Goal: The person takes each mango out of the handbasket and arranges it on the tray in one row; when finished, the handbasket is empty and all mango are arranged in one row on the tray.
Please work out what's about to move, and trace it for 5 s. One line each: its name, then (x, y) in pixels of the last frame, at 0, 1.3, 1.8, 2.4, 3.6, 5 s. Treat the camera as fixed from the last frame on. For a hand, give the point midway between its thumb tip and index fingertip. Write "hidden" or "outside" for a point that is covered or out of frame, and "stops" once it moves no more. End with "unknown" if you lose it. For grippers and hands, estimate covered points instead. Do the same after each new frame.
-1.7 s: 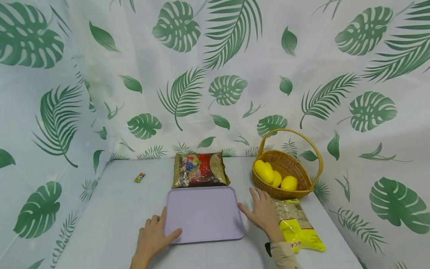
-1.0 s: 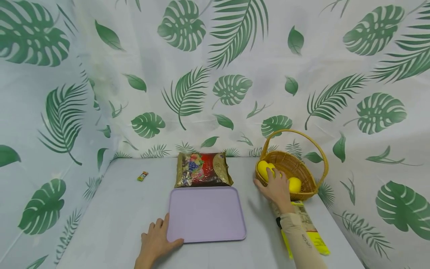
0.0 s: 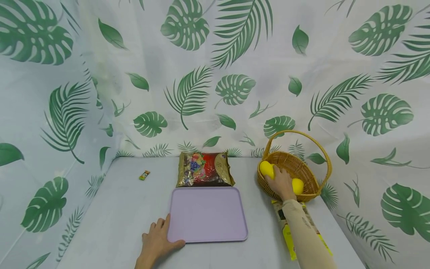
yellow mango: (267, 170) (250, 176) (230, 185) (205, 197) (183, 198) (180, 199)
right hand: (277, 170) (257, 176) (236, 185) (212, 197) (188, 199) (205, 188)

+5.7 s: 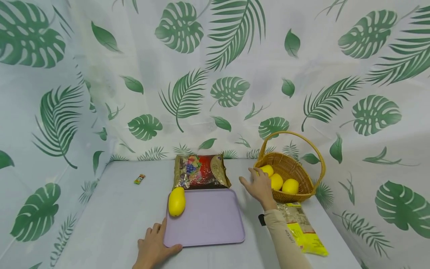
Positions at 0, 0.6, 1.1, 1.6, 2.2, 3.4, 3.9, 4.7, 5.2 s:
yellow mango: (275, 182) (275, 182) (275, 182) (275, 182) (273, 179) (276, 173) (270, 173) (242, 182) (219, 190)
right hand: (251, 173) (278, 175) (286, 179) (284, 178) (279, 178) (283, 168) (277, 169) (247, 178) (224, 187)

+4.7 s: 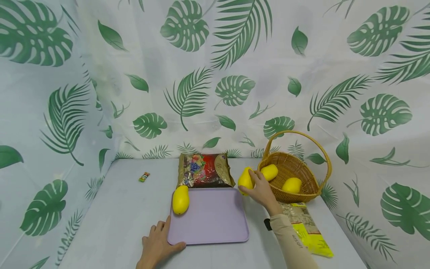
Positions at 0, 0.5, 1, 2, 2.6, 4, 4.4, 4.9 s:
yellow mango: (246, 181) (223, 189) (206, 195) (197, 198) stops
right hand: (252, 178) (228, 186) (211, 193) (202, 195) (202, 194) (280, 172) (294, 178) (294, 180)

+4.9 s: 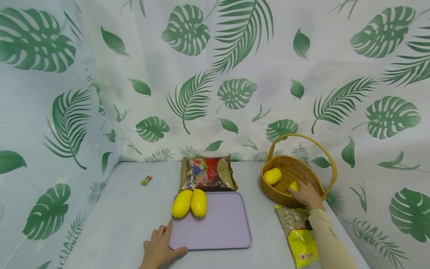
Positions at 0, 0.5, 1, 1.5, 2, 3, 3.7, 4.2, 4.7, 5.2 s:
yellow mango: (295, 187) (294, 186) (298, 184) (292, 181) (272, 181) (229, 196) (214, 200) stops
right hand: (298, 184) (299, 185) (303, 181) (298, 177) (280, 178) (236, 194) (220, 199) (219, 199) (229, 191) (253, 175)

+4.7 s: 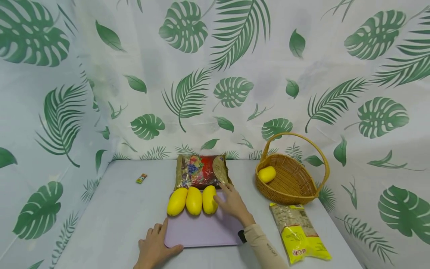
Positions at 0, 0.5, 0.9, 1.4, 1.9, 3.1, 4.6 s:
yellow mango: (267, 174) (267, 174) (266, 173) (267, 174) (266, 174) (267, 172) (256, 174)
right hand: (224, 189) (248, 173) (269, 168) (276, 169) (273, 172) (273, 172) (263, 176)

